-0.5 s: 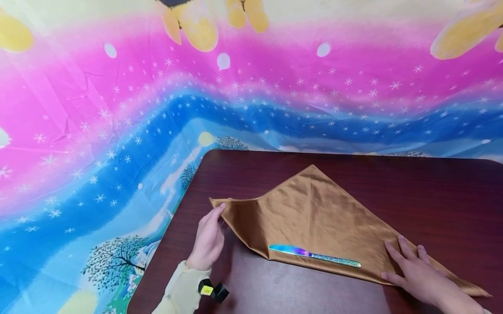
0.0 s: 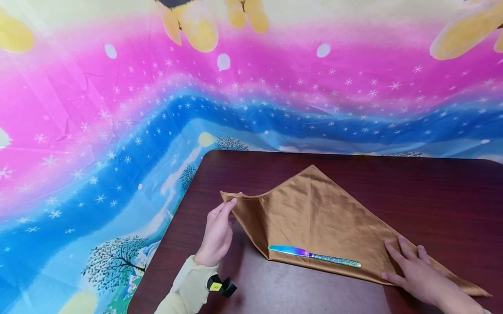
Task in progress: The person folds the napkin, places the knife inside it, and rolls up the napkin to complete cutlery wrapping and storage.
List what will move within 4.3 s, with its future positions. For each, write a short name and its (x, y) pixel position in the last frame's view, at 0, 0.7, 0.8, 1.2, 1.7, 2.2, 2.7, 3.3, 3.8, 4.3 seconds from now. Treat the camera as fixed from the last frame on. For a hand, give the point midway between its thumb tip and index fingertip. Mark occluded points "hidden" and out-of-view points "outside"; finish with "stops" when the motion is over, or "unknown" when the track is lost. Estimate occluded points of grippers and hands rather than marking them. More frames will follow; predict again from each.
left hand: (241, 200) (259, 197) (262, 198) (272, 204) (285, 209) (304, 218) (317, 226) (334, 241) (340, 251) (342, 258)

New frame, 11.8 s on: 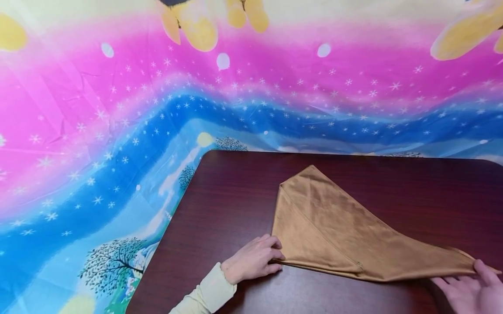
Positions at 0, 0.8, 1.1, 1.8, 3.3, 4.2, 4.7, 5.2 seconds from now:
gold satin napkin: (333, 229) (333, 228) (333, 228) (330, 227) (318, 223) stops
left hand: (286, 265) (286, 267) (286, 267) (286, 268) (286, 267) (285, 257) (283, 247) (280, 247)
right hand: (473, 256) (465, 241) (456, 234) (431, 224) (350, 218) (320, 231) (313, 236) (338, 237)

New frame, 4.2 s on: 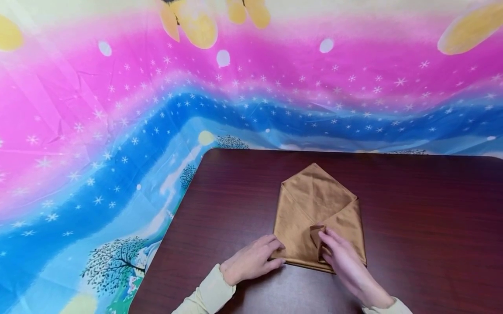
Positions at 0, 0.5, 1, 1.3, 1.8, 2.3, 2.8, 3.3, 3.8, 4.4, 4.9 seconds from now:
left hand: (286, 256) (285, 247) (282, 247) (276, 251) (274, 254) (284, 257) (284, 266) (280, 266) (280, 266) (280, 258) (280, 257)
right hand: (322, 230) (316, 235) (341, 236) (352, 256) (350, 264) (348, 263) (345, 262) (354, 270) (355, 266) stops

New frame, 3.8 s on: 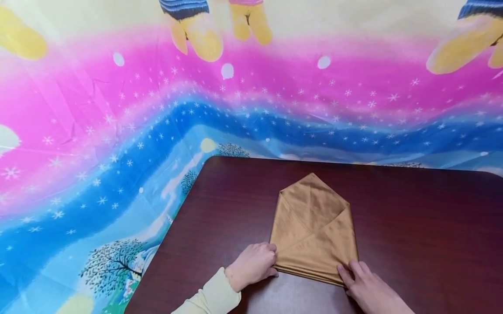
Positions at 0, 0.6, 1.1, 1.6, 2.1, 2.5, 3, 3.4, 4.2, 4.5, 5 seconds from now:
left hand: (276, 273) (277, 265) (276, 264) (275, 265) (275, 259) (275, 255) (276, 255) (275, 254) (277, 251) (277, 251) (273, 250)
right hand: (350, 275) (349, 272) (350, 274) (350, 275) (356, 276) (359, 278) (360, 272) (361, 270) (357, 266) (356, 264) (358, 261)

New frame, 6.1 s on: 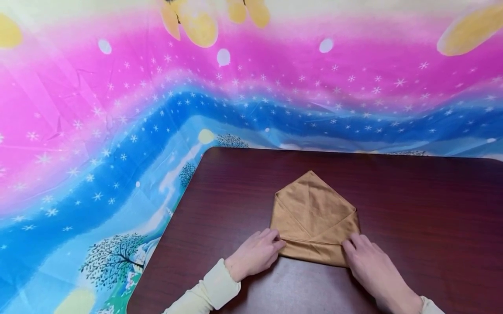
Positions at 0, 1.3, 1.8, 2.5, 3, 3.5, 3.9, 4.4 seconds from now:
left hand: (284, 249) (281, 251) (277, 248) (275, 241) (275, 236) (273, 234) (272, 232) (272, 230)
right hand: (352, 253) (356, 261) (358, 263) (357, 258) (358, 255) (357, 252) (353, 250) (353, 249)

